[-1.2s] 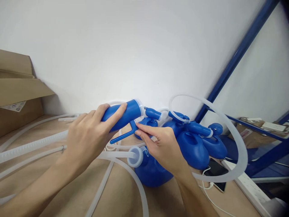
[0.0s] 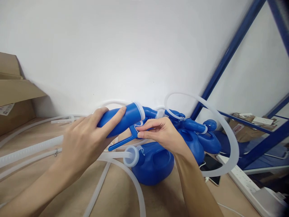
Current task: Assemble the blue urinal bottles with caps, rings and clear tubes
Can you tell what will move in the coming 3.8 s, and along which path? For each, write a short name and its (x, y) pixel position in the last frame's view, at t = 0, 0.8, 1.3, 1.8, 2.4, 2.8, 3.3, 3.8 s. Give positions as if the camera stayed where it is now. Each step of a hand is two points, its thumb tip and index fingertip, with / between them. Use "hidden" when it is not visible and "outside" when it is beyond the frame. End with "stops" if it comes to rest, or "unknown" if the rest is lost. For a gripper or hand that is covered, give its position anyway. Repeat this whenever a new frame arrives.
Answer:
blue receiver cup with white cap: (122, 119) (118, 116) (123, 117) (116, 114) (114, 113) (112, 113) (113, 112) (120, 111)
clear corrugated tube: (32, 150) (29, 150) (37, 146) (30, 147) (28, 148) (27, 150) (28, 150) (25, 164)
left hand: (116, 127)/(123, 109) (117, 121)/(118, 103) (127, 129)/(119, 105) (117, 120)/(113, 99) (116, 119)/(109, 100) (113, 120)/(109, 100) (113, 119)/(110, 101) (119, 126)/(115, 101)
right hand: (135, 136)/(134, 129) (134, 129)/(133, 122) (133, 127)/(131, 125) (132, 125)/(127, 121) (130, 124)/(127, 116) (129, 125)/(127, 117) (130, 125)/(125, 117) (139, 119)/(139, 115)

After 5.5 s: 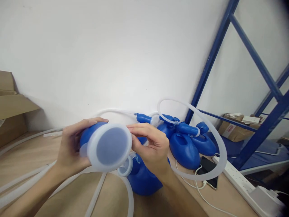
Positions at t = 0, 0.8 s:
blue receiver cup with white cap: (104, 143) (113, 129)
blue urinal bottle: (144, 177) (147, 169)
clear corrugated tube: (23, 179) (12, 174)
left hand: (111, 150)/(97, 123) (112, 136)/(106, 116)
right hand: (128, 134)/(123, 134) (155, 160)/(153, 152)

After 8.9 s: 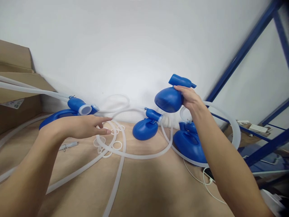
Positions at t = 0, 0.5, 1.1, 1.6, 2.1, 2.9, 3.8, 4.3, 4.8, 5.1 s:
blue urinal bottle with receiver cup: (169, 99) (168, 158) (156, 159) (152, 162) (152, 162) (159, 166) (163, 168) (168, 168) (168, 158) (156, 152)
large white ring: hidden hidden (125, 126) (146, 132) (151, 137) (159, 144) (161, 146) (174, 155) (176, 161) (161, 147)
left hand: (111, 130)/(110, 118) (119, 140)/(122, 137) (128, 131)/(128, 124) (145, 137)/(148, 126) (148, 143)/(159, 129) (151, 145)/(163, 141) (131, 130)/(132, 125) (109, 148)/(113, 136) (105, 159)/(111, 148) (102, 158)/(111, 152)
right hand: (173, 87)/(175, 86) (173, 144)/(167, 130) (159, 147)/(162, 130) (156, 146)/(159, 127) (154, 140)/(155, 127) (165, 137)/(156, 129) (171, 138)/(159, 130) (176, 125)/(159, 128) (179, 125)/(161, 126) (165, 121)/(151, 123)

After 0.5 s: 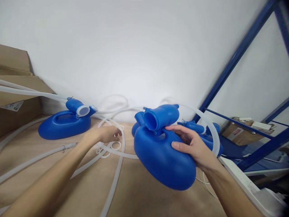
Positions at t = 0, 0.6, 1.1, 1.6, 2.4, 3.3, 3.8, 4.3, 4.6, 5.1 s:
blue urinal bottle with receiver cup: (163, 157) (153, 158) (149, 162) (150, 162) (156, 165) (160, 167) (166, 167) (165, 157) (154, 151) (151, 149)
large white ring: hidden (123, 126) (142, 131) (147, 136) (156, 143) (159, 146) (172, 154) (173, 160) (159, 146) (154, 145)
left hand: (117, 139)/(121, 137) (125, 130)/(126, 124) (142, 137)/(144, 125) (145, 142)/(154, 128) (147, 144)/(159, 139) (128, 129)/(130, 125) (107, 148)/(112, 136) (104, 159)/(110, 148) (101, 158)/(110, 152) unknown
right hand: (168, 142)/(163, 129) (155, 146)/(160, 129) (153, 145)/(157, 126) (151, 139)/(153, 126) (162, 136)/(153, 128) (168, 137)/(157, 129) (174, 124)/(157, 127) (176, 124)/(159, 125) (162, 119)/(149, 122) (159, 119)/(147, 122)

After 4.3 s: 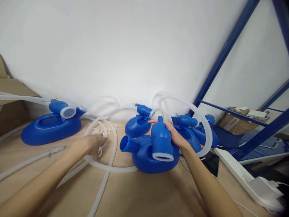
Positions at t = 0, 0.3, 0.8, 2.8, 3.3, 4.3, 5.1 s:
blue urinal bottle with receiver cup: (154, 154) (145, 149) (142, 146) (140, 150) stops
large white ring: (163, 157) (150, 143) (145, 142) (145, 140) (146, 140) (144, 139) (149, 139)
small white ring: hidden hidden hidden (102, 130) (116, 134) (119, 138) (117, 136)
right hand: (164, 119)/(149, 121) (152, 115)/(140, 119) (149, 115)/(138, 119) (149, 116)/(137, 119) (150, 116)/(138, 122) (147, 116)/(141, 120) (150, 117)/(140, 123)

